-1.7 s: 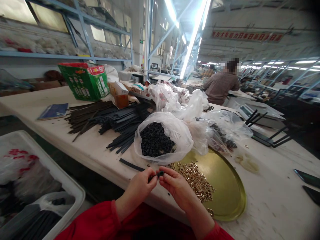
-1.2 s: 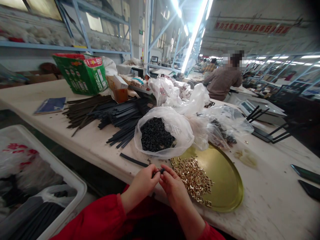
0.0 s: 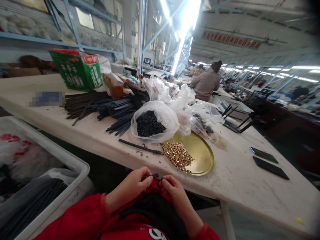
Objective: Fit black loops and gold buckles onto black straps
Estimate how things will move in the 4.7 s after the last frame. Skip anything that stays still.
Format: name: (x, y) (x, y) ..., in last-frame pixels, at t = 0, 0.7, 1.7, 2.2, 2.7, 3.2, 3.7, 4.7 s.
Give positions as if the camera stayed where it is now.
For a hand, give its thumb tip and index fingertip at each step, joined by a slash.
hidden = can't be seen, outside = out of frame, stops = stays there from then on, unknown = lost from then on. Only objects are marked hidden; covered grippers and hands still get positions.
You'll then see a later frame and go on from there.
black strap with gold buckle: (154, 176) (154, 161) (163, 199) (163, 200) (152, 172) (142, 159) (147, 165) (152, 181)
left hand: (152, 178)/(149, 183) (154, 163)/(153, 167) (163, 200)/(153, 201) (165, 199)/(162, 196) (155, 175)/(155, 174) (143, 161)/(147, 161) (149, 165)/(149, 165) (150, 182)/(147, 190)
right hand: (162, 181)/(160, 182) (160, 159)/(156, 163) (168, 201)/(163, 199) (172, 201)/(168, 200) (157, 173)/(159, 178) (147, 156)/(148, 160) (150, 164)/(152, 168) (157, 181)/(153, 181)

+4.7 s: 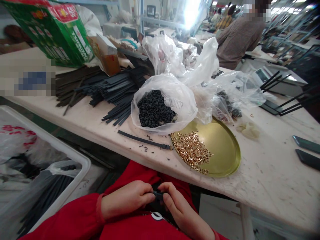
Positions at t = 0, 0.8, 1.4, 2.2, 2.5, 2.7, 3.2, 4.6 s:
black strap with gold buckle: (157, 195) (153, 195) (153, 200) (151, 173) (148, 150) (143, 136) (139, 133) (139, 133)
left hand: (155, 198)/(151, 206) (149, 199)/(145, 210) (149, 212)/(145, 222) (143, 177)/(145, 184) (137, 144)/(136, 145) (136, 131)/(135, 133) (119, 122)/(118, 125) (143, 130)/(147, 132)
right hand: (163, 195)/(158, 193) (158, 198)/(152, 189) (159, 209)/(151, 197) unknown

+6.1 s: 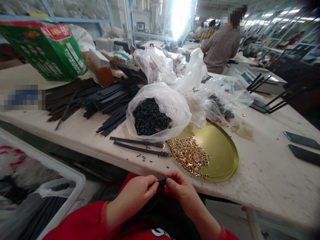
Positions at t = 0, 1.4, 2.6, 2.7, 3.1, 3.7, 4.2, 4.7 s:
black strap: (158, 183) (164, 164) (156, 188) (157, 190) (155, 194) (153, 191) (153, 195) (153, 197)
small black loop: (165, 180) (162, 165) hidden hidden hidden hidden hidden hidden
small gold buckle: hidden (177, 159) (159, 185) (160, 186) (157, 192) (154, 189) (156, 191) (155, 194)
left hand: (158, 184)/(156, 195) (166, 166)/(166, 173) (159, 189)/(158, 195) (157, 191)/(156, 197) (161, 196)/(157, 200) (158, 194)/(153, 199) (159, 197)/(154, 200) (155, 199)/(154, 205)
right hand: (166, 181)/(167, 178) (177, 160)/(181, 166) (160, 187)/(160, 183) (163, 185)/(162, 183) (160, 194)/(158, 195) (156, 194)/(159, 194) (157, 201)/(160, 195) (158, 200)/(161, 199)

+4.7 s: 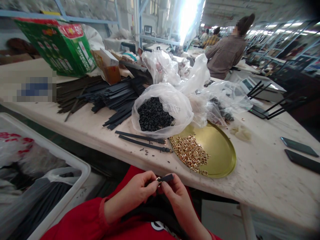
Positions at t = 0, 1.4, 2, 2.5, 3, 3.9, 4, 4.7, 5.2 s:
black strap: (157, 181) (159, 183) (153, 140) (143, 129) (157, 148) (159, 149) (159, 149) (158, 163) (155, 171)
small gold buckle: (158, 179) (158, 182) hidden hidden hidden hidden hidden (167, 163) (162, 171)
small black loop: hidden hidden hidden (161, 117) (165, 149) (166, 151) (165, 151) (163, 163) (159, 171)
left hand: (159, 183)/(157, 189) (161, 185)/(155, 192) (154, 141)/(155, 146) (146, 126)/(147, 132) (161, 149)/(162, 152) (164, 150)/(164, 154) (165, 150)/(163, 153) (157, 162)/(157, 170) (152, 172)/(152, 179)
right hand: (161, 183)/(163, 184) (163, 185)/(166, 187) (168, 122)/(165, 122) (161, 118)/(160, 120) (163, 151)/(165, 155) (165, 153)/(164, 154) (164, 153)/(164, 155) (167, 162)/(169, 164) (163, 169)/(158, 171)

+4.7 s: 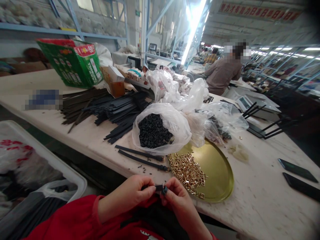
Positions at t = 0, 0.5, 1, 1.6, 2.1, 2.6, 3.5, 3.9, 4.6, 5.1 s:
black strap: (156, 189) (152, 196) (154, 199) (154, 217) (150, 213) (152, 201) (153, 227) (152, 227) outside outside
small gold buckle: (165, 189) (159, 196) (158, 199) (155, 214) (157, 215) (161, 205) hidden hidden hidden hidden
small black loop: (161, 189) (156, 196) hidden hidden hidden hidden hidden hidden hidden hidden
left hand: (155, 189)/(155, 197) (150, 197)/(149, 204) (153, 202)/(152, 211) (153, 216)/(159, 207) (156, 214)/(151, 211) (156, 206)/(156, 207) (155, 232)/(159, 235) (156, 232)/(156, 233) outside outside
right hand: (164, 189)/(167, 190) (160, 195)/(156, 196) (159, 198)/(156, 203) (159, 213)/(158, 216) (156, 220)/(157, 216) (157, 206)/(164, 208) (162, 214)/(156, 220) (157, 221)/(153, 218) (157, 237)/(157, 236) (157, 237)/(153, 228)

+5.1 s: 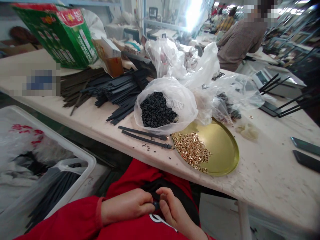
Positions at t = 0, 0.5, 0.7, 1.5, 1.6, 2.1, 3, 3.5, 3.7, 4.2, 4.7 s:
black strap: (156, 203) (140, 148) (147, 137) (141, 135) stops
black strap: hidden hidden hidden (143, 155) (151, 157) (132, 135) (134, 139) (140, 140) (146, 141) (151, 148) (153, 155)
small black loop: hidden hidden hidden hidden hidden hidden hidden (167, 120) (164, 132) (163, 141) (163, 151)
left hand: (154, 208)/(152, 217) (153, 147)/(151, 150) (148, 128)/(146, 130) (148, 170)/(154, 167) (155, 185)/(160, 181) (147, 122)/(148, 126) (142, 130)/(146, 129) (144, 139)/(148, 141) (149, 139)/(151, 147) (152, 148)/(153, 155) (153, 157)/(151, 164)
right hand: (161, 201)/(157, 194) (162, 151)/(161, 151) (162, 137)/(162, 136) (149, 155)/(145, 160) (146, 162)/(144, 164) (165, 125)/(160, 125) (165, 122)/(163, 122) (167, 123)/(166, 124) (164, 132)/(165, 135) (165, 140)/(167, 143) (166, 151)/(167, 158)

